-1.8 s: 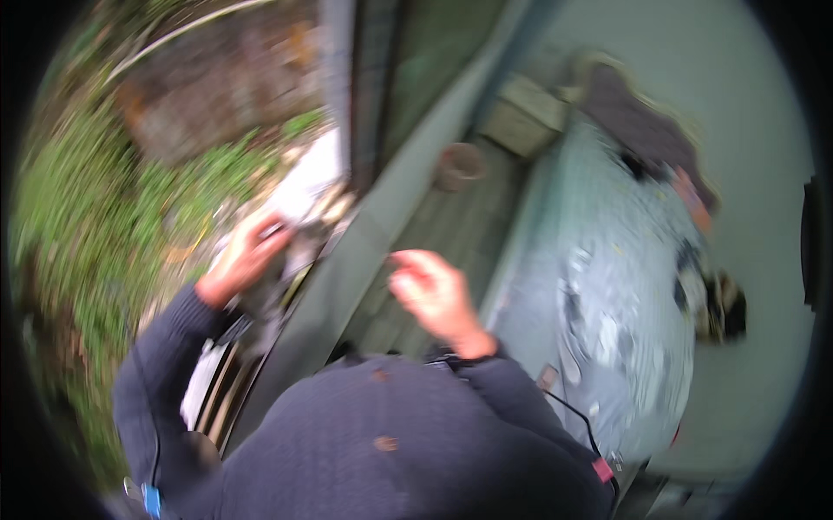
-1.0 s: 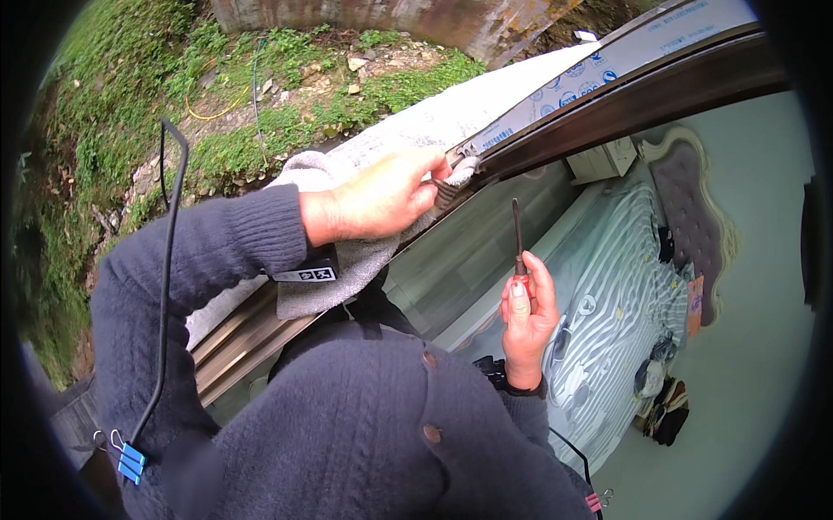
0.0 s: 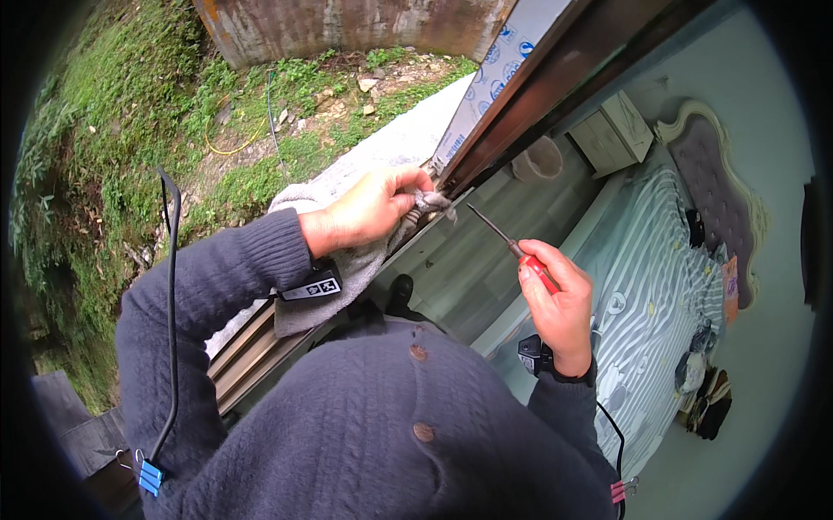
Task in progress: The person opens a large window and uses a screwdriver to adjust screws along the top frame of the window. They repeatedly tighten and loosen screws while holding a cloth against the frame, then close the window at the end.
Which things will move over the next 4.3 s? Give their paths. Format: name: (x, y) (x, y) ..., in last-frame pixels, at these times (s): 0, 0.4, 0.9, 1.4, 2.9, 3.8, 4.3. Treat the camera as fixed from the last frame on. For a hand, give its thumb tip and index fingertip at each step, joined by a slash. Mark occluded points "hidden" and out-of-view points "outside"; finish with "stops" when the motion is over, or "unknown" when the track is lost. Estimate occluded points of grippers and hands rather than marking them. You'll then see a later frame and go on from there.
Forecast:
red-handled screwdriver: (518, 251) (502, 256) (479, 237) (482, 229) (463, 216) (484, 219) (472, 208)
gray cloth with striped end: (351, 264) (360, 260) (317, 212) (324, 209) (321, 204) (320, 205) (344, 185)
left hand: (412, 204)/(424, 199) (426, 201)/(429, 195) (419, 209)/(432, 199) (434, 213)/(447, 206) (434, 208)/(433, 198) (429, 227)/(443, 210) (458, 217)/(457, 206)
right hand: (523, 268)/(524, 245) (508, 266)/(508, 247) (494, 256)/(491, 242) (491, 245)/(489, 234) (480, 236)/(476, 224) (500, 245)/(495, 227) (483, 214)/(481, 204)

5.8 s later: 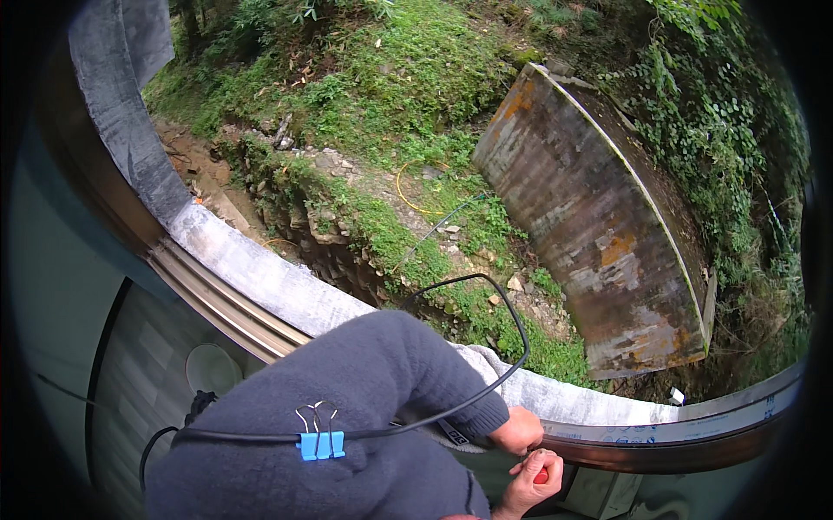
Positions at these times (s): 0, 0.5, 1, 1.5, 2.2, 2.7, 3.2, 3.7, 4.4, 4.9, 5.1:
red-handled screwdriver: (539, 473) (543, 468) (541, 457) (540, 456) (534, 458) (528, 462) stops
right hand: (540, 450)/(532, 461) (540, 447)/(531, 457) (535, 435)/(527, 449) (533, 435)/(527, 446) (532, 436)/(525, 453) (528, 437)/(521, 455) (527, 436)/(522, 454) (520, 437)/(517, 453) stops

